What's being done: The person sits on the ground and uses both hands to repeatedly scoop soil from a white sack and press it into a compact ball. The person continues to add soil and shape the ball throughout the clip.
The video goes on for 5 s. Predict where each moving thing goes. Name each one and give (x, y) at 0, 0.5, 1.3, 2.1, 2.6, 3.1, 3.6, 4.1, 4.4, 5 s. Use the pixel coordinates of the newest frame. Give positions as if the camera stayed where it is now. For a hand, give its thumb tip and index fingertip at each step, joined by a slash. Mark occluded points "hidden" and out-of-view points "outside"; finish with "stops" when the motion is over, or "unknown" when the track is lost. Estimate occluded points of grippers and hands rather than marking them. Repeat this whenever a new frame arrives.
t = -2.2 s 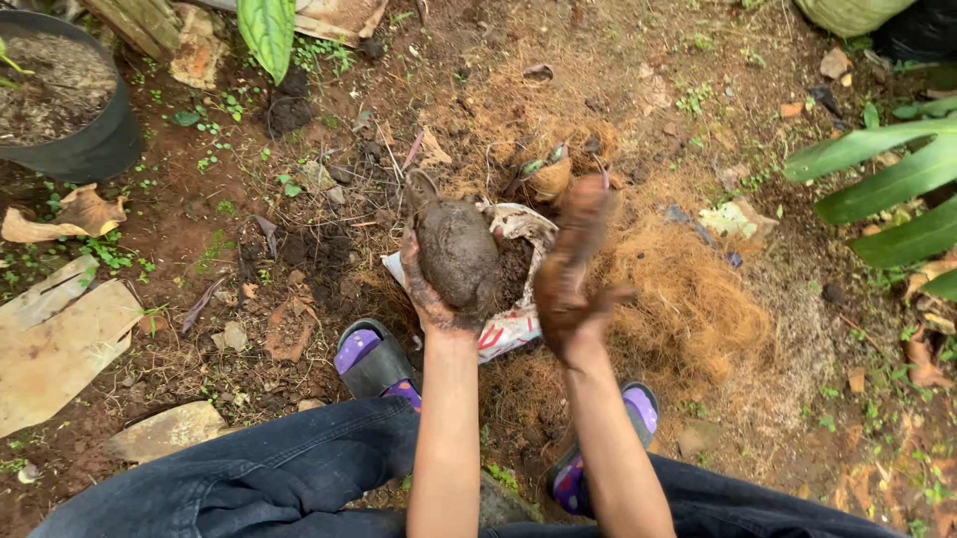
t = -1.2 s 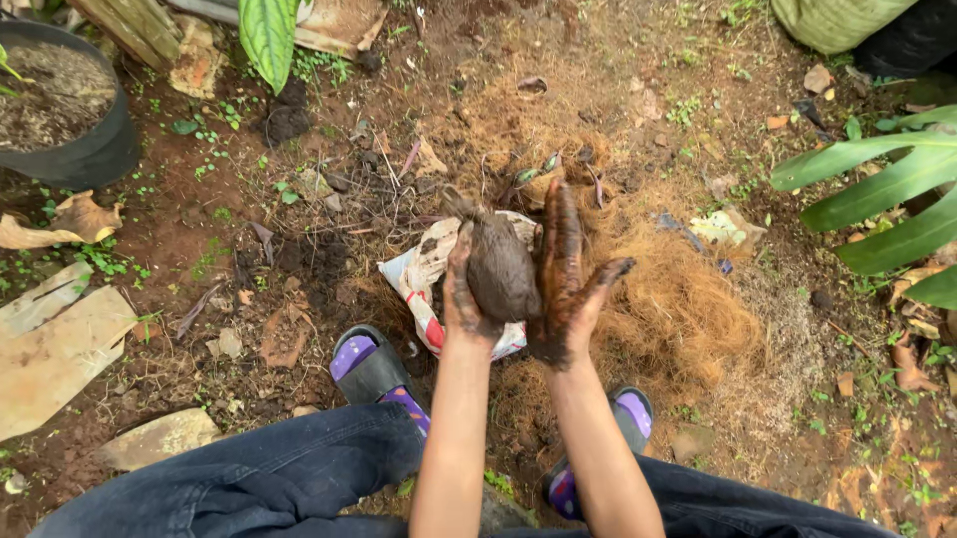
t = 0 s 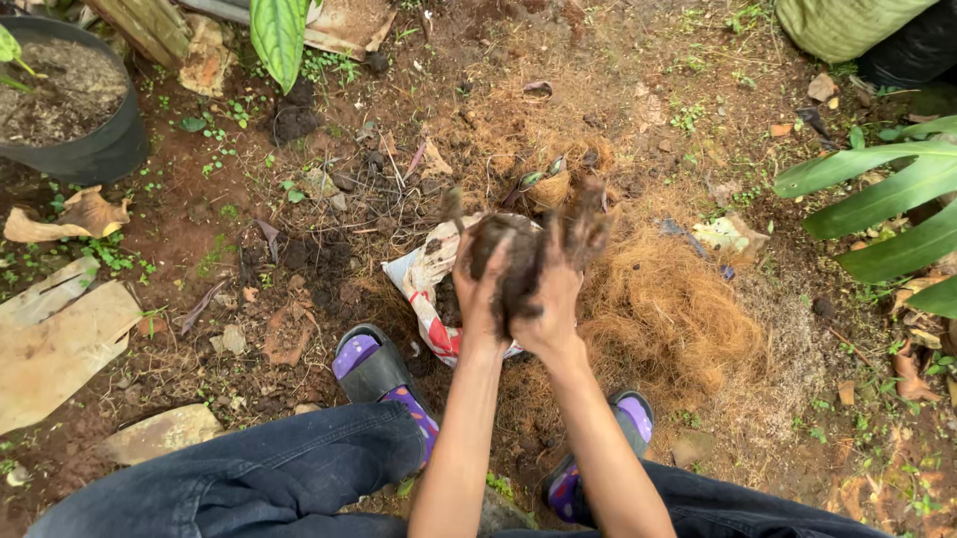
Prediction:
soil ball with small plant: (505, 263) (509, 278) (522, 267) (437, 257) (414, 255) (423, 256) (444, 260) (464, 262) (459, 257) (455, 253)
left hand: (494, 245)/(471, 223) (472, 254)/(508, 218) (479, 245)/(504, 225) (386, 243)/(414, 211) (368, 245)/(382, 215) (376, 240)/(390, 216) (401, 235)/(413, 216) (421, 244)/(425, 224) (421, 234)/(429, 217) (416, 233)/(429, 213)
right hand: (595, 305)/(606, 207) (627, 272)/(584, 178) (603, 251)/(576, 188) (486, 278)/(489, 244) (481, 292)/(484, 265) (503, 294)/(514, 250) (501, 290)/(520, 255) (504, 257)/(511, 251) (505, 276)/(519, 247) (513, 285)/(515, 262)

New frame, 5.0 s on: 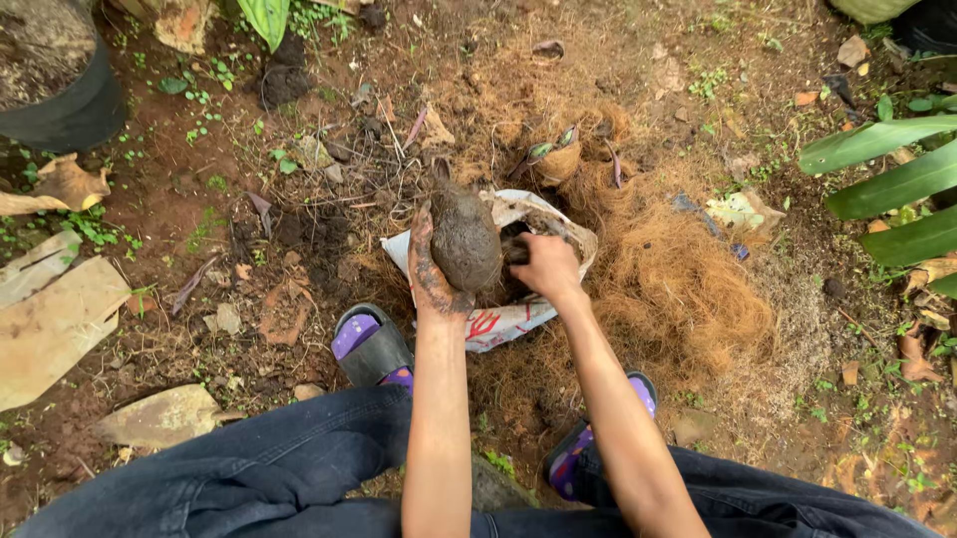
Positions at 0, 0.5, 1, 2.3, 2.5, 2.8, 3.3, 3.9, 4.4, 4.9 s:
soil ball with small plant: (465, 239) (453, 240) (456, 240) (481, 258) (478, 257) (486, 257) (461, 249) (478, 248) (495, 251) (511, 248)
handful of dark wet soil: hidden hidden hidden (543, 258) (560, 249) (604, 253) (575, 259) (566, 258) (578, 251) (586, 254)
left hand: (423, 217)/(435, 194) (412, 221)/(422, 199) (419, 220)/(434, 196) (451, 235)/(445, 237) (453, 236)/(452, 234) (458, 232)/(451, 229) (435, 220)/(431, 214) (442, 222)/(454, 200) (455, 229)/(442, 204) (468, 218)/(490, 202)
right hand: (520, 266)/(523, 242) (506, 280)/(503, 254) (501, 288)/(498, 271) (530, 270)/(538, 252) (546, 266)/(544, 260) (592, 262)/(583, 249) (582, 222)/(572, 215) (577, 221)/(567, 219) (594, 221)/(568, 221) (613, 221)/(590, 205)

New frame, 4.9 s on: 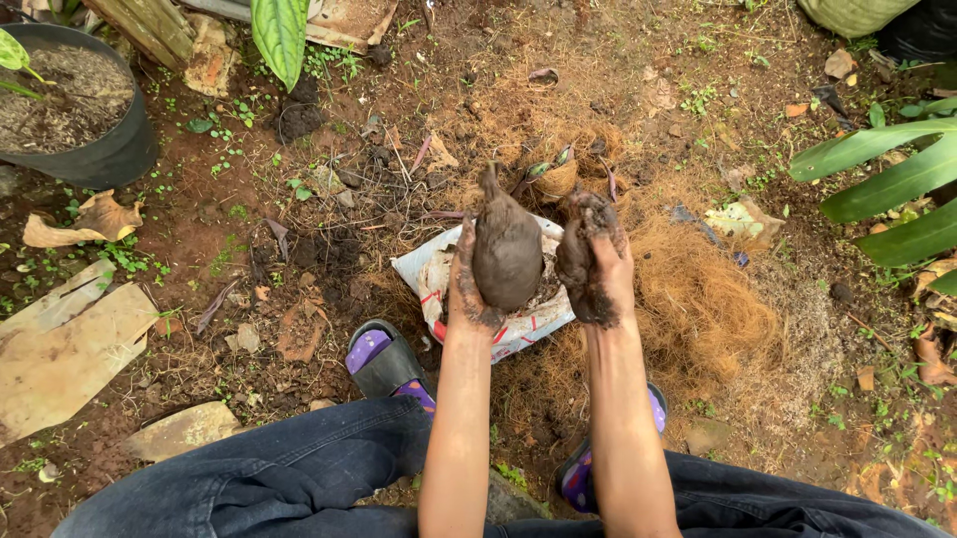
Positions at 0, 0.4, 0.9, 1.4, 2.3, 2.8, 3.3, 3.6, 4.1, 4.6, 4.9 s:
soil ball with small plant: (507, 254) (508, 256) (500, 261) (509, 262) (515, 267) (487, 270) (504, 276) (508, 278) (497, 279) (491, 265) (503, 271)
handful of dark wet soil: (574, 254) (591, 214) hidden hidden hidden hidden hidden hidden hidden hidden hidden
left hand: (465, 227)/(487, 213) (478, 231)/(498, 213) (468, 233)/(500, 208) (482, 238)/(492, 216) (483, 241)/(485, 227) (450, 235)/(484, 221) (455, 232)/(509, 212) (459, 239)/(512, 228) (450, 235)/(509, 216) (447, 235)/(493, 203) (467, 228)/(499, 213)
right hand: (596, 222)/(577, 209) (582, 222)/(583, 170) (611, 242)/(567, 183) (608, 239)/(557, 163) (565, 231)/(538, 172) (596, 250)/(561, 184) (652, 238)/(592, 169) (590, 245)/(537, 177) (606, 247)/(551, 196) (549, 252)/(529, 219) (567, 255)/(537, 217)

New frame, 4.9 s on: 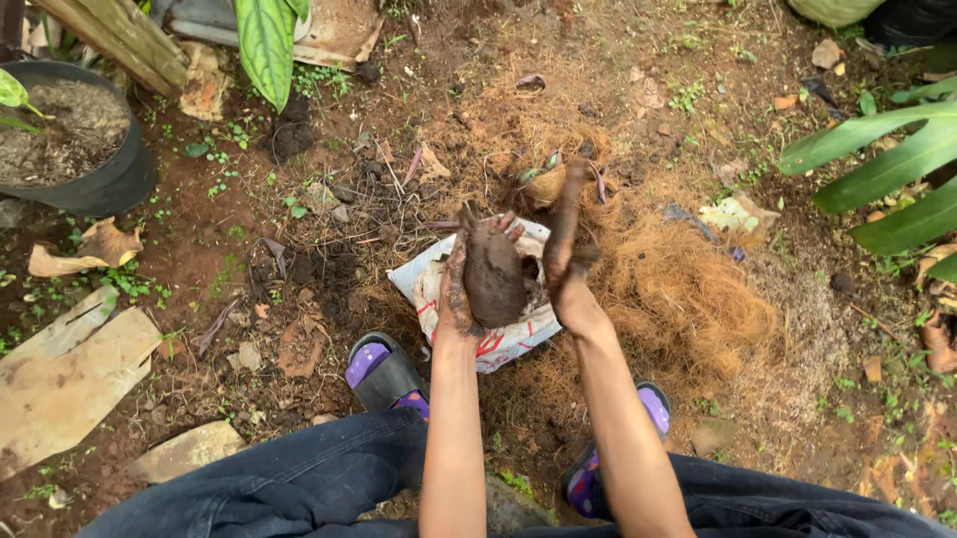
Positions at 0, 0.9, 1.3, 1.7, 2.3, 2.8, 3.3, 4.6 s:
soil ball with small plant: (495, 275) (506, 283) (499, 257) (503, 270) (510, 266) (520, 268) stops
left hand: (457, 234)/(489, 218) (465, 242)/(477, 222) (455, 233)/(490, 211) (467, 245)/(484, 207) (475, 246)/(474, 226) (469, 243)/(485, 215) (492, 247)/(494, 207) (487, 245)/(495, 208)
right hand: (556, 257)/(527, 221) (539, 235)/(497, 187) (537, 260)/(534, 195) (591, 250)/(564, 189) (521, 261)/(503, 214) (570, 259)/(542, 220) (569, 255)/(545, 227) (521, 267)/(535, 205)

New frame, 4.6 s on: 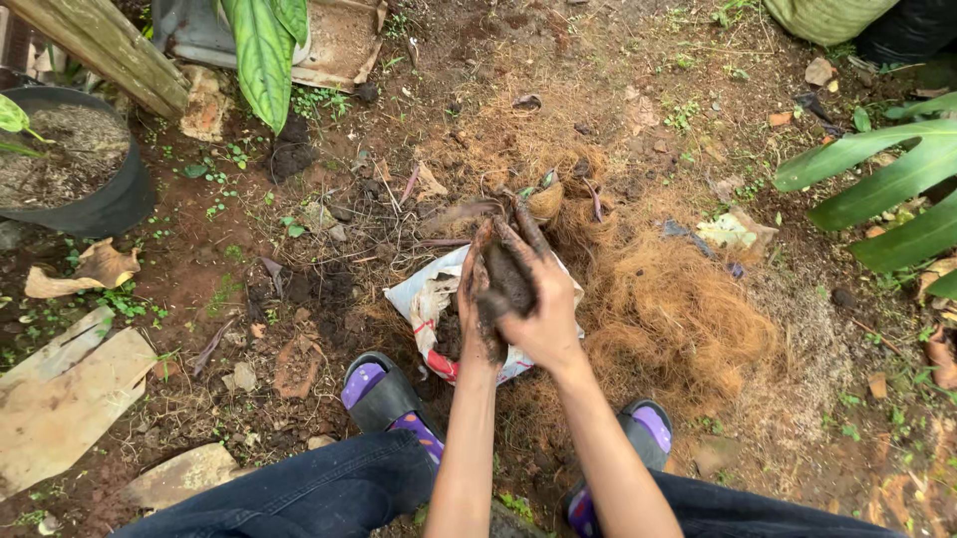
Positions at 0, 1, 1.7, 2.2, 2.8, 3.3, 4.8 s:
soil ball with small plant: (507, 276) (440, 272) (417, 278) (444, 279) (458, 280) (441, 284) (462, 274)
left hand: (470, 262)/(479, 224) (430, 269)/(425, 252) (395, 272)/(407, 249) (426, 272)/(434, 256) (440, 271)/(446, 257) (420, 274)/(425, 261) (423, 259)/(437, 247)
right hand: (504, 282)/(517, 221) (493, 266)/(494, 234) (484, 312)/(487, 271) (494, 313)/(494, 284) (478, 306)/(479, 267) (507, 297)/(500, 280) (535, 283)/(504, 223)

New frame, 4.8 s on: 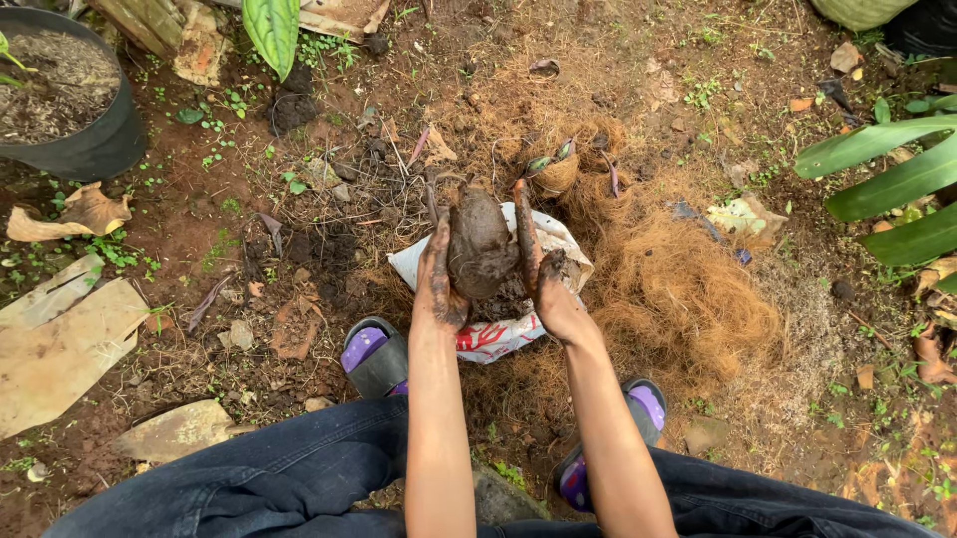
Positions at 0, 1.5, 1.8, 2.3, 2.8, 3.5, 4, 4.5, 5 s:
soil ball with small plant: (481, 245) (466, 233) (490, 249) (511, 248) (491, 259) (504, 255) (507, 261) (495, 270) (485, 250)
left hand: (440, 226)/(452, 214) (424, 226)/(450, 202) (455, 223)/(471, 197) (463, 234)/(468, 205) (453, 236)/(469, 203) (471, 236)/(488, 209) (482, 243)/(509, 220) (460, 248)/(483, 227) (459, 246)/(440, 213)
right hand: (564, 260)/(530, 193) (510, 290)/(510, 267) (573, 262)/(568, 191) (511, 256)/(532, 163) (585, 280)/(598, 223) (551, 274)/(528, 223) (631, 285)/(590, 179) (577, 261)/(530, 222) (525, 282)/(519, 230)

